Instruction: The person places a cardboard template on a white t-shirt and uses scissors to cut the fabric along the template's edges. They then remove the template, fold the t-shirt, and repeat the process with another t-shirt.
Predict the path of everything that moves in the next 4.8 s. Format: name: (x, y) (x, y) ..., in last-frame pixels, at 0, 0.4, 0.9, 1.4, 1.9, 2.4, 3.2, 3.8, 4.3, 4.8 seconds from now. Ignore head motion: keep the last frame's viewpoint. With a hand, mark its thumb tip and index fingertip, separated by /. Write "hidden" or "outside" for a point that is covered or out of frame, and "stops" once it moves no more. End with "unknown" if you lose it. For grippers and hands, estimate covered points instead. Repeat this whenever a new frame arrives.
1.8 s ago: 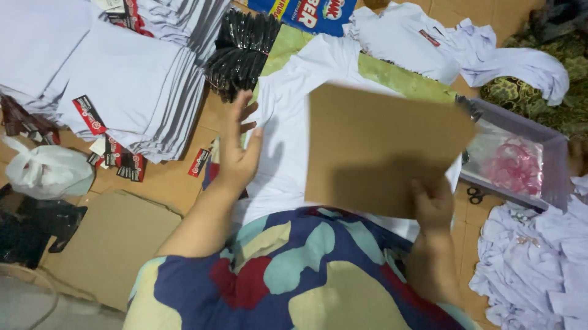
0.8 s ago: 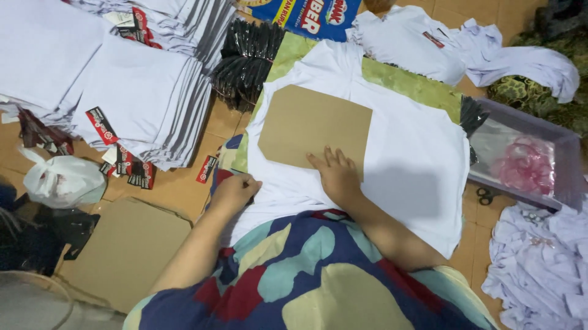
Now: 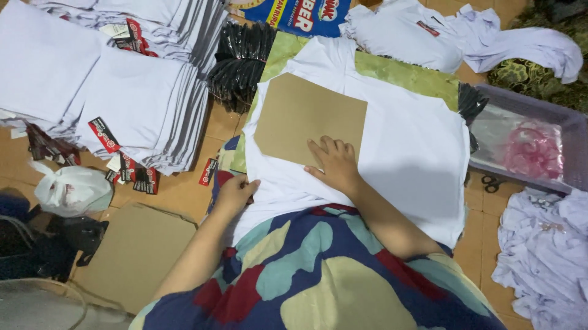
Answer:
black-handled scissors: (492, 182) (492, 182) (492, 182) (492, 182) (492, 182) (492, 182) (492, 182) (492, 182) (492, 182) (486, 195)
left hand: (256, 185)/(253, 188) (255, 170)/(256, 171) (252, 181)/(254, 188) (240, 213)/(235, 225) (249, 137)/(245, 132) (232, 134)/(235, 135) (243, 138)/(240, 135) (240, 133)/(240, 137) (241, 129)/(236, 143) (237, 135)/(232, 144)
right hand: (306, 167)/(310, 144) (306, 164)/(310, 143) (299, 142)/(301, 123) (298, 144)/(298, 125) (297, 145)/(298, 125) (296, 144)/(297, 126) (306, 143)/(304, 121) (436, 129)/(444, 110) (498, 183)/(495, 185) (500, 190)/(492, 192)

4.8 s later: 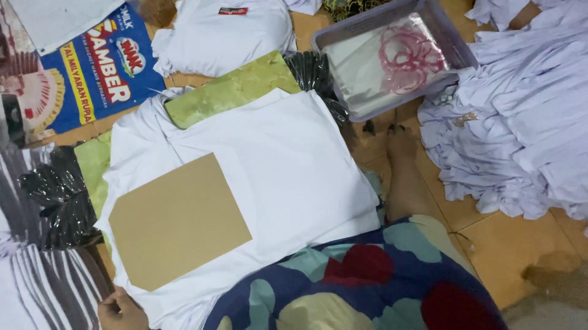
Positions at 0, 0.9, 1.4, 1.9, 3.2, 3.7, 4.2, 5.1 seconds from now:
white long-sleeved t-shirt: (239, 194) (247, 207) (239, 203) (242, 204) (240, 205) (243, 205) (238, 211) (245, 202)
black-handled scissors: (396, 126) (379, 109) (171, 257) (169, 263) (160, 281) (155, 282) (150, 276) (143, 290)
left hand: (115, 286)/(120, 296) (111, 307)/(113, 306) (125, 304)/(120, 302) (121, 307)/(115, 302) (110, 312)/(114, 312) (114, 309)/(118, 309) (103, 318)/(95, 312) (117, 304)/(120, 303)
right hand: (395, 130)/(393, 132) (367, 125)/(365, 121) (152, 294)/(151, 272) (145, 295)/(151, 272) (150, 308)/(149, 284) (151, 301)/(149, 283) (144, 292)/(151, 270) (147, 301)/(149, 277)

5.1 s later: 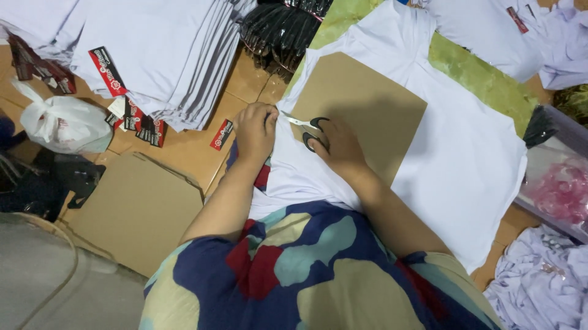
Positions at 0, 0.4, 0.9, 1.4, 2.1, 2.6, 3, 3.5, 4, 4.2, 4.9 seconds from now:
white long-sleeved t-shirt: (409, 151) (409, 150) (406, 152) (401, 149) (402, 153) (404, 153) (401, 148) (401, 145) (400, 148) (400, 146) (397, 135)
black-handled scissors: (309, 127) (309, 129) (322, 117) (497, 159) hidden hidden (466, 284) stops
left hand: (275, 114)/(275, 116) (278, 116)/(277, 117) (281, 127)/(275, 122) (234, 135)/(236, 143) (288, 170)/(270, 173) (280, 170)/(273, 181) (294, 197)/(276, 193) (273, 218)/(264, 217) (246, 241)/(235, 242) (244, 240)/(233, 241) (358, 43)/(362, 13)
right hand: (311, 138)/(320, 124) (312, 136)/(317, 124) (326, 128)/(330, 119) (494, 151)/(497, 147) (465, 271)/(460, 285) (463, 221)/(467, 210) (388, 239)/(413, 206) (380, 227)/(409, 205) (387, 220)/(407, 207) (397, 218)/(407, 203) (515, 234)/(511, 230)

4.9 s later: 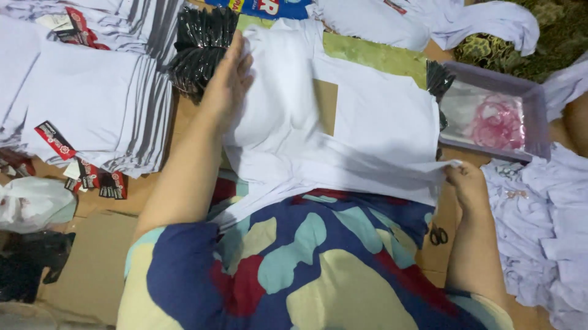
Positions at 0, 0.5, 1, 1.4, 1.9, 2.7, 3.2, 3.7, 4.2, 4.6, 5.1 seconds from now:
white long-sleeved t-shirt: (333, 124) (331, 130) (328, 132) (330, 132) (330, 129) (330, 137) (330, 133) (333, 133) (321, 133) (336, 135) (335, 132)
left hand: (231, 49)/(235, 30) (253, 124)/(239, 115) (240, 114)/(234, 112) (244, 116)/(238, 109) (256, 153)/(266, 135) (248, 186)/(266, 169) (277, 144)/(271, 119) (273, 141)/(260, 113) (261, 133)/(264, 122) (260, 134)/(262, 130) (249, 141)/(254, 141)
right hand: (447, 167)/(444, 166) (445, 160)/(435, 162) (438, 155)/(442, 161) (437, 154)/(438, 157) (435, 185)/(427, 168) (452, 210)/(431, 193) (355, 149)/(345, 144) (296, 87)/(286, 90) outside (435, 27)/(442, 22) (436, 132)/(437, 137)

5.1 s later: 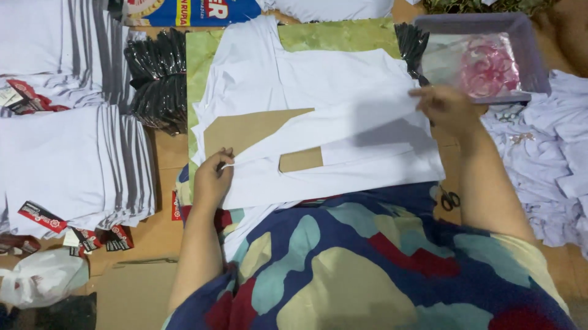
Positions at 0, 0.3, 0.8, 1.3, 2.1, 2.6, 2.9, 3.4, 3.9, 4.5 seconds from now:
left hand: (229, 166)/(234, 165) (233, 169)/(235, 165) (226, 175)/(234, 173) (235, 173)/(237, 174) (296, 156)/(296, 136) (301, 158)/(299, 136) (302, 158)/(298, 135) (298, 158)/(296, 136) (276, 117)/(274, 99) (231, 69)/(213, 72)
right hand: (421, 104)/(423, 109) (417, 136)/(411, 134) (419, 149)/(414, 148) (411, 135)/(418, 138) (419, 131)/(426, 128) (359, 149)/(366, 128) (362, 147)/(373, 123) (360, 116)/(366, 92) (302, 108)/(302, 108) (300, 111)/(298, 107)

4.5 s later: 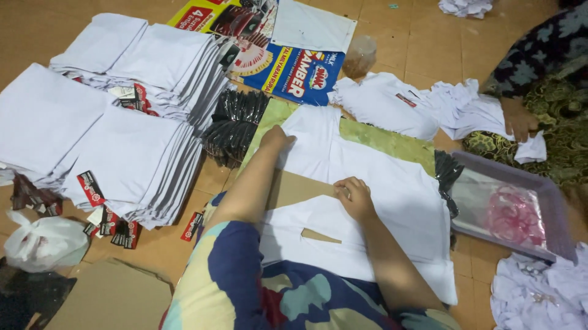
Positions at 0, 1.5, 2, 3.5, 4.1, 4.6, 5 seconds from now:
white long-sleeved t-shirt: (349, 206) (340, 214) stops
left hand: (294, 138)/(278, 135) (272, 200)/(267, 203) (269, 200)/(265, 203) (271, 199)/(265, 203) (268, 199)/(261, 204) (272, 201)/(268, 199) (273, 200)/(270, 202)
right hand: (337, 190)/(336, 186) (431, 231)/(428, 220) (463, 238)/(475, 225) (478, 277)/(469, 276) (478, 274)/(470, 290) (386, 204)/(383, 200) (317, 153)/(321, 149)

